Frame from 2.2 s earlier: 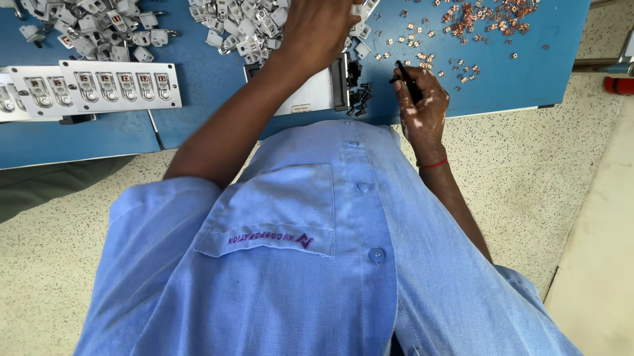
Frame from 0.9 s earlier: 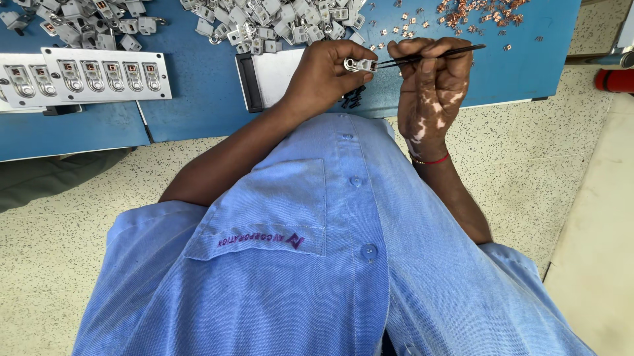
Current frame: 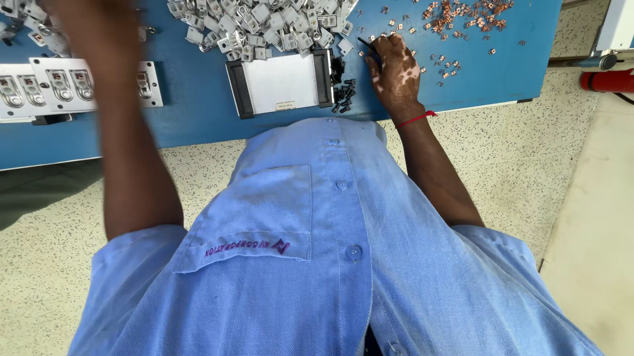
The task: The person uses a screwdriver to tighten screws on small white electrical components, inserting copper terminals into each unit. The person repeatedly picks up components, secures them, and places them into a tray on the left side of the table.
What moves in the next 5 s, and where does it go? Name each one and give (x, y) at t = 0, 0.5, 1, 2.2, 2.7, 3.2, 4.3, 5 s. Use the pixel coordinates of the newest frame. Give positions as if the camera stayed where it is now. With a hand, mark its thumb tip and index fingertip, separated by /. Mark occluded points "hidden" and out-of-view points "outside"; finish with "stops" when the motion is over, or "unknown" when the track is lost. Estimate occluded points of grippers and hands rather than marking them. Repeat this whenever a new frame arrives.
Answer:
black tweezers: (369, 47) (408, 78) (391, 80) (391, 105) (420, 93) (382, 123) (359, 101) (394, 82)
white electrical component: hidden hidden hidden hidden hidden hidden (330, 96) (360, 87)
left hand: outside (351, 82)/(354, 78) (369, 87)/(369, 73) (376, 62)/(374, 49) (349, 49)/(361, 42) unknown
right hand: (371, 57)/(382, 45) (392, 85)/(399, 85) (372, 85)/(379, 81) (381, 113)/(384, 115) (404, 101)/(406, 101) (384, 133)/(375, 132) (359, 105)/(357, 102) (372, 87)/(380, 75)

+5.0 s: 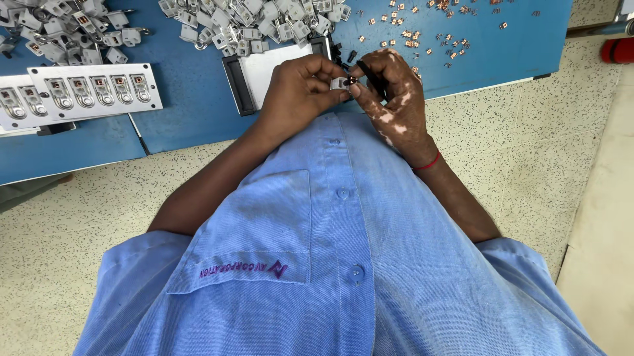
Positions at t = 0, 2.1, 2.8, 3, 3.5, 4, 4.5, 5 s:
black tweezers: (373, 79) (387, 46) (413, 64) (405, 74) (386, 85) (376, 85) (380, 81) (379, 77)
white electrical component: hidden hidden hidden hidden hidden hidden (328, 15) (342, 77)
left hand: (342, 96)/(341, 79) (223, 38)/(226, 13) (355, 72)/(355, 66) (355, 73)/(357, 65) (351, 91)/(348, 83) (328, 39)/(329, 32) (331, 23)/(325, 3) (355, 82)/(353, 65)
right hand: (350, 86)/(358, 72) (386, 56)/(393, 49) (392, 63)/(392, 59) (376, 77)/(383, 60) (357, 96)/(369, 77) (365, 85)/(371, 75) (370, 81)/(374, 77) (357, 70)/(361, 59)

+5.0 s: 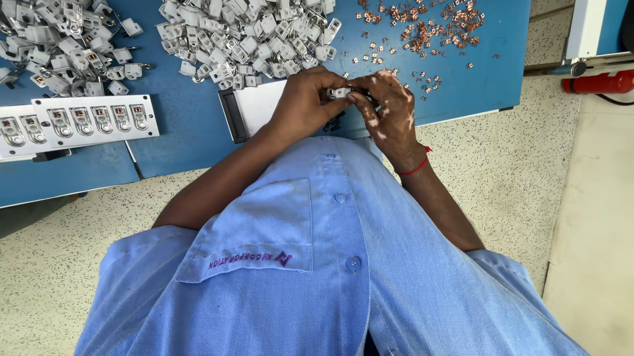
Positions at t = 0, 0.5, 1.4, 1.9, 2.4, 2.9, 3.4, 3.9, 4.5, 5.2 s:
black tweezers: (369, 97) (375, 83) (403, 76) (402, 78) (368, 68) (408, 85) (388, 89) (367, 96) stops
white electrical component: (339, 93) (338, 88) (337, 90) (308, 95) (204, 66) (71, 29) stops
left hand: (347, 103)/(345, 88) (349, 98)/(353, 81) (350, 99)/(354, 84) (305, 98)/(312, 88) (219, 67)/(223, 39) (344, 107)/(347, 104) (335, 100)/(340, 85) (341, 100)/(336, 79) (344, 101)/(347, 80) (308, 45)/(310, 37)
right hand: (350, 91)/(353, 82) (357, 87)/(361, 72) (399, 78)/(398, 73) (399, 81)/(396, 75) (371, 78)/(375, 74) (389, 90)/(395, 89) (368, 89)/(372, 83) (350, 97)/(360, 90) (349, 102)/(359, 94) (363, 95)/(370, 97)

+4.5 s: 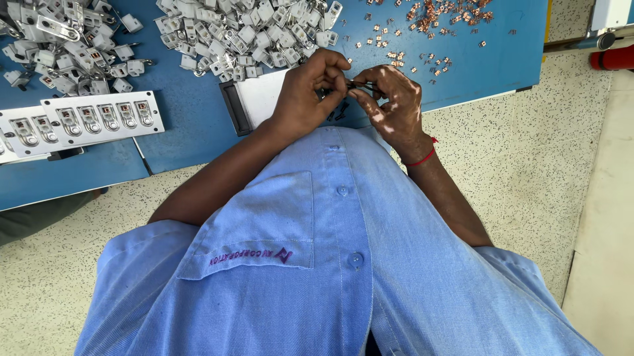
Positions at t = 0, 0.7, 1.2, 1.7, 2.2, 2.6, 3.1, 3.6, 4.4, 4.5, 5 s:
black tweezers: (369, 87) (374, 84) (378, 81) (365, 89) (370, 78) (394, 67) (392, 69) (393, 71) (375, 66) (362, 62) (377, 77)
white electrical component: hidden hidden (350, 84) (342, 86) (350, 90) (348, 84) (347, 82) (348, 82) (121, 37) hidden hidden
left hand: (344, 91)/(346, 68) (306, 32)/(308, 24) (350, 92)/(351, 78) (344, 96)/(350, 82) (350, 101)/(353, 87) (351, 93)/(355, 76) (350, 93)/(353, 75) (349, 92)/(354, 73) (137, 49)/(129, 31) (98, 48)/(62, 12) (327, 130)/(336, 127)
right hand: (349, 92)/(359, 82) (365, 84)/(373, 85) (361, 78)/(367, 78) (345, 87)/(356, 80) (352, 80)/(356, 73) (395, 68)/(393, 63) (390, 69)/(391, 64) (391, 74)/(391, 68) (364, 63)/(365, 61) (360, 69)/(360, 59) (373, 84)/(374, 80)

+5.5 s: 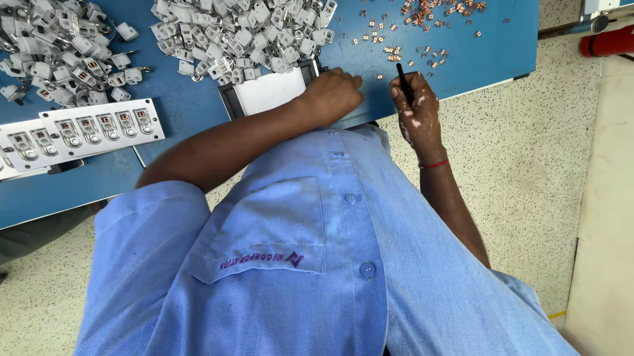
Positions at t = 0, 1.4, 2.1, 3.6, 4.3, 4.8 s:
black tweezers: (405, 84) (364, 79) (370, 89) (383, 31) (357, 40) (366, 62)
white electrical component: hidden hidden (309, 63) (137, 37) hidden hidden
left hand: (344, 101)/(345, 100) (338, 78)/(341, 79) (313, 74)/(308, 57) (151, 41)/(130, 27) (350, 85)/(352, 80) (318, 77)/(325, 70)
right hand: (392, 88)/(395, 88) (348, 81)/(353, 75) (353, 90)/(363, 87) (370, 35)/(372, 26) (357, 43)/(357, 34) (335, 77)/(349, 67)

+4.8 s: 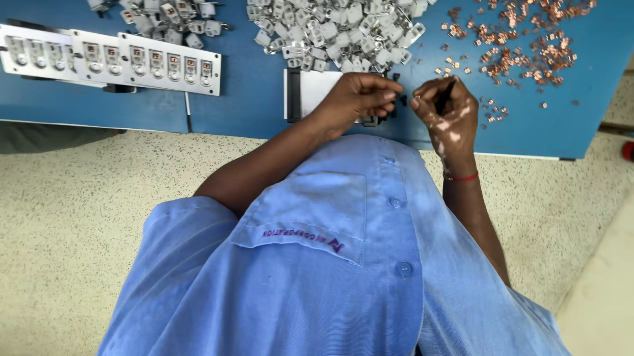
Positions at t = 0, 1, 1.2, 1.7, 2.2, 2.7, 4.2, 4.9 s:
black tweezers: (445, 96) (408, 132) (428, 129) (421, 141) (429, 136) (408, 111) (481, 89) (457, 101)
white electrical component: hidden hidden hidden hidden (351, 130) (366, 113) hidden hidden
small black pin: (403, 100) hidden hidden hidden hidden (391, 113) hidden hidden
left hand: (391, 95)/(398, 91) (343, 49)/(348, 35) (345, 46)/(345, 34) (366, 55)/(372, 49) (343, 137)/(355, 123) (364, 120)/(364, 105) (241, 27)/outside (405, 103)/(409, 102)
right hand: (411, 101)/(427, 95) (403, 127)/(413, 131) (414, 123)/(423, 123) (404, 146)/(403, 147) (408, 142)/(410, 138) (394, 117)/(400, 109) (485, 96)/(473, 97) (457, 106)/(455, 102)

